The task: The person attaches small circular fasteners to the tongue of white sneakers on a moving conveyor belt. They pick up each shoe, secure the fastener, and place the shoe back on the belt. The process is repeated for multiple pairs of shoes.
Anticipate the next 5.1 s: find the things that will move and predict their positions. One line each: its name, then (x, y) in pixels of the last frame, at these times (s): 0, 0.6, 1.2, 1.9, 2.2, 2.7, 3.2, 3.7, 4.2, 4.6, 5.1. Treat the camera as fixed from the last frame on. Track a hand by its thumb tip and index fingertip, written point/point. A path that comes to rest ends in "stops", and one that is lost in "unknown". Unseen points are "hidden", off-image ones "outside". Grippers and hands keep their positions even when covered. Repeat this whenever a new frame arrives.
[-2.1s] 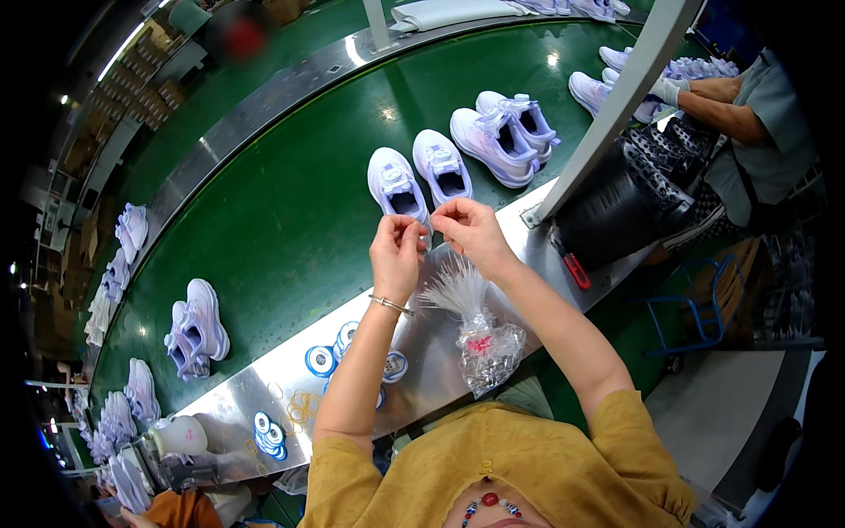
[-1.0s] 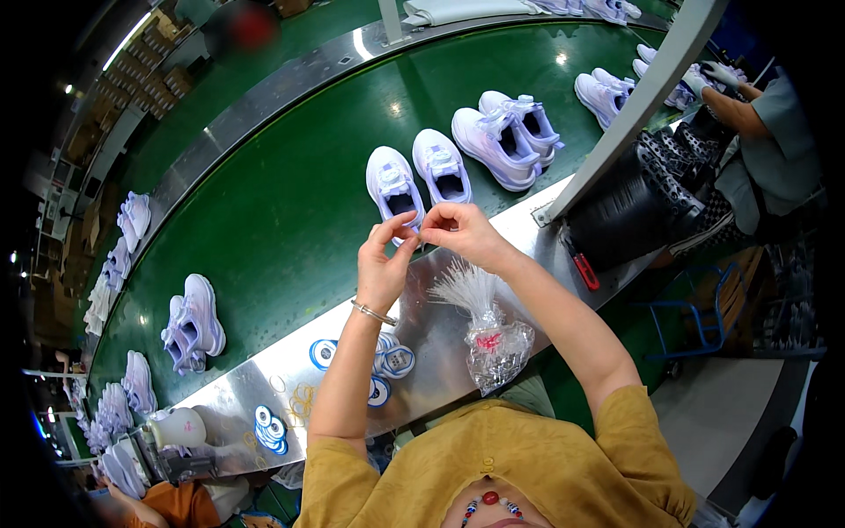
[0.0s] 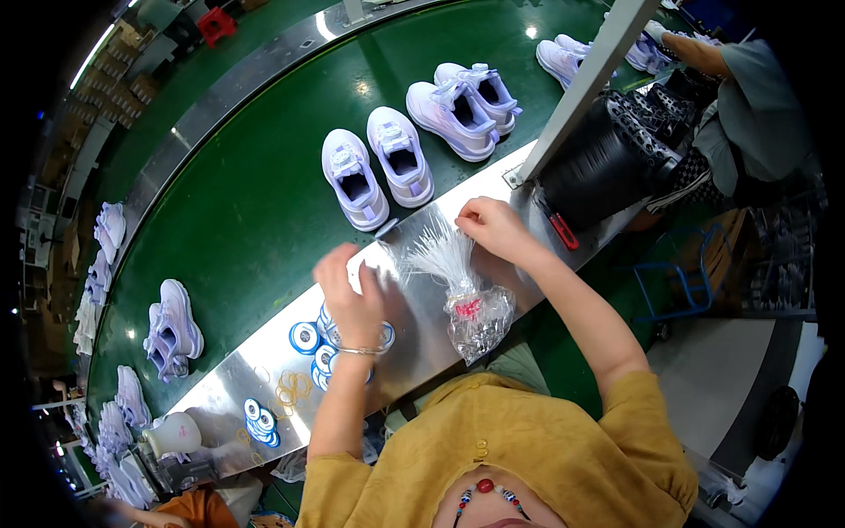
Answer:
bag of clear plastic loop fasteners: (467, 301) (482, 279) (488, 274) (517, 246) stops
round silver and blue tag: (376, 340) (376, 340) (376, 340) (402, 310) (406, 305) (425, 279) (447, 280) (459, 275) (470, 297) (467, 326) (472, 328)
thin clear plastic loop fastener: hidden hidden (491, 167) (440, 289) (424, 295) (481, 316) (504, 324) (489, 321) (473, 318) (460, 315) (451, 321)
left hand: (363, 264)/(355, 249) (490, 284)/(479, 248) (498, 281)/(484, 250) (402, 317)/(392, 299) (406, 310)/(401, 297) (418, 296)/(415, 287) (435, 282)/(433, 276) (448, 278)/(443, 276) (457, 296)/(459, 300) (457, 321)/(456, 322) (419, 321)/(402, 314)
right hand: (458, 222)/(463, 222) (471, 206)/(471, 206) (519, 149)/(518, 150) (448, 291)/(451, 288) (428, 301)/(430, 288) (433, 274)/(443, 286) (455, 282)/(462, 290) (466, 268)/(469, 265) (471, 288)/(475, 285) (470, 322)/(471, 317) (462, 322)/(465, 318)

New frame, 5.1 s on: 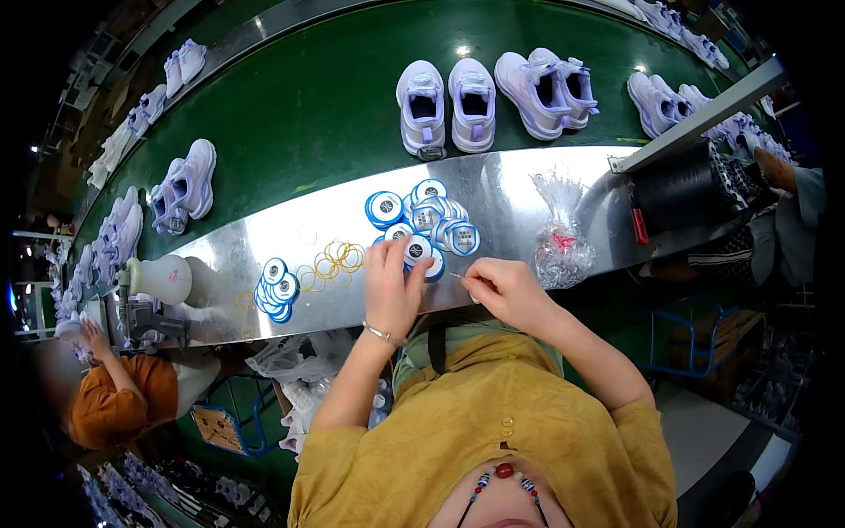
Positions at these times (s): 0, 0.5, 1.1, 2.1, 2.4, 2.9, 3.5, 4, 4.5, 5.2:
white and lilac sneaker (left foot): (529, 95) (529, 95) (529, 95) (545, 84) (553, 88) (565, 81) stops
round silver and blue tag: (475, 293) hidden hidden (571, 157) (560, 154) (544, 150) (524, 145) (524, 150) (521, 147) (514, 155)
round white and blue tag with black centre: (416, 251) (432, 251) (466, 239) (584, 153) (573, 149) (558, 144) (539, 138) (538, 143) (535, 140) (529, 148)
thin clear plastic loop fastener: (458, 277) (460, 249) (463, 238) hidden hidden (540, 143) (521, 130) (534, 130) (517, 126) (510, 135)
left hand: (428, 263)/(415, 249) (429, 244)/(425, 240) (462, 246)/(455, 244) (527, 120)/(531, 106) (508, 135)/(511, 121) (512, 141)/(511, 143) (501, 126)/(503, 125) (518, 130)/(518, 133) (504, 131)/(508, 127) (507, 142)/(515, 114)
right hand: (468, 283)/(473, 281) (469, 254)/(472, 255) (473, 238)/(476, 240) (571, 146)/(571, 146) (561, 153)/(562, 152) (555, 153)/(555, 151) (545, 133)/(539, 131) (546, 127)/(542, 127) (531, 127)/(530, 129) (514, 136)/(513, 139)

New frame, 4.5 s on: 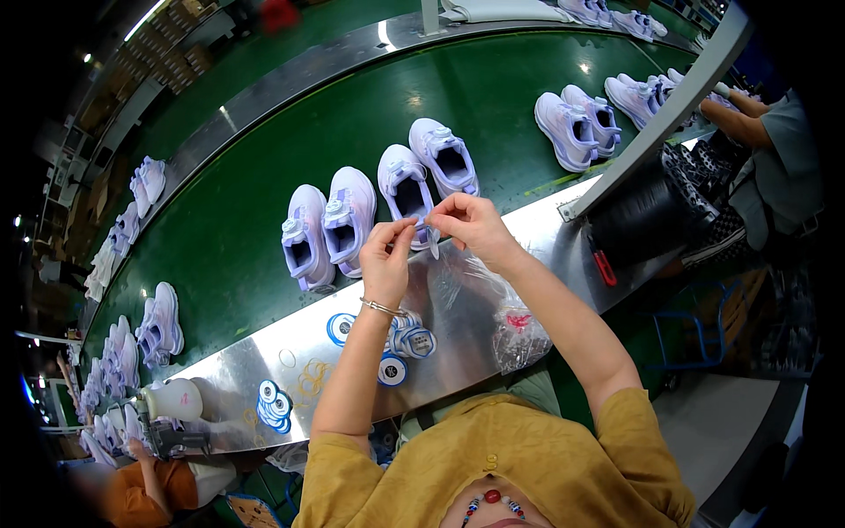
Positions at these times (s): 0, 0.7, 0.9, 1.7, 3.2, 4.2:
bag of clear plastic loop fasteners: (516, 321) (516, 321) (516, 321) (516, 321) (588, 284) (595, 250)
white and lilac sneaker (left foot): (405, 191) (405, 191) (405, 191) (405, 191) (463, 166) (456, 178)
white and lilac sneaker (right foot): (445, 158) (445, 158) (445, 158) (445, 158) (486, 160) (479, 146)
round silver and blue tag: (433, 243) (427, 254) (425, 254) (420, 256) hidden hidden
round white and blue tag with black centre: (433, 243) (427, 254) (425, 254) (420, 256) hidden hidden
thin clear plastic loop fastener: (421, 222) (415, 235) (418, 234) (413, 241) hidden hidden
left hand: (410, 230)/(414, 223) (415, 243)/(413, 210) (415, 243)/(413, 209) (412, 242)/(402, 213) (460, 207)/(452, 185) (423, 176)/(440, 167)
right hand: (434, 220)/(434, 222) (420, 235)/(422, 236) (421, 229)/(423, 231) (418, 244)/(424, 240) (567, 249)/(562, 237) (467, 173)/(455, 150)

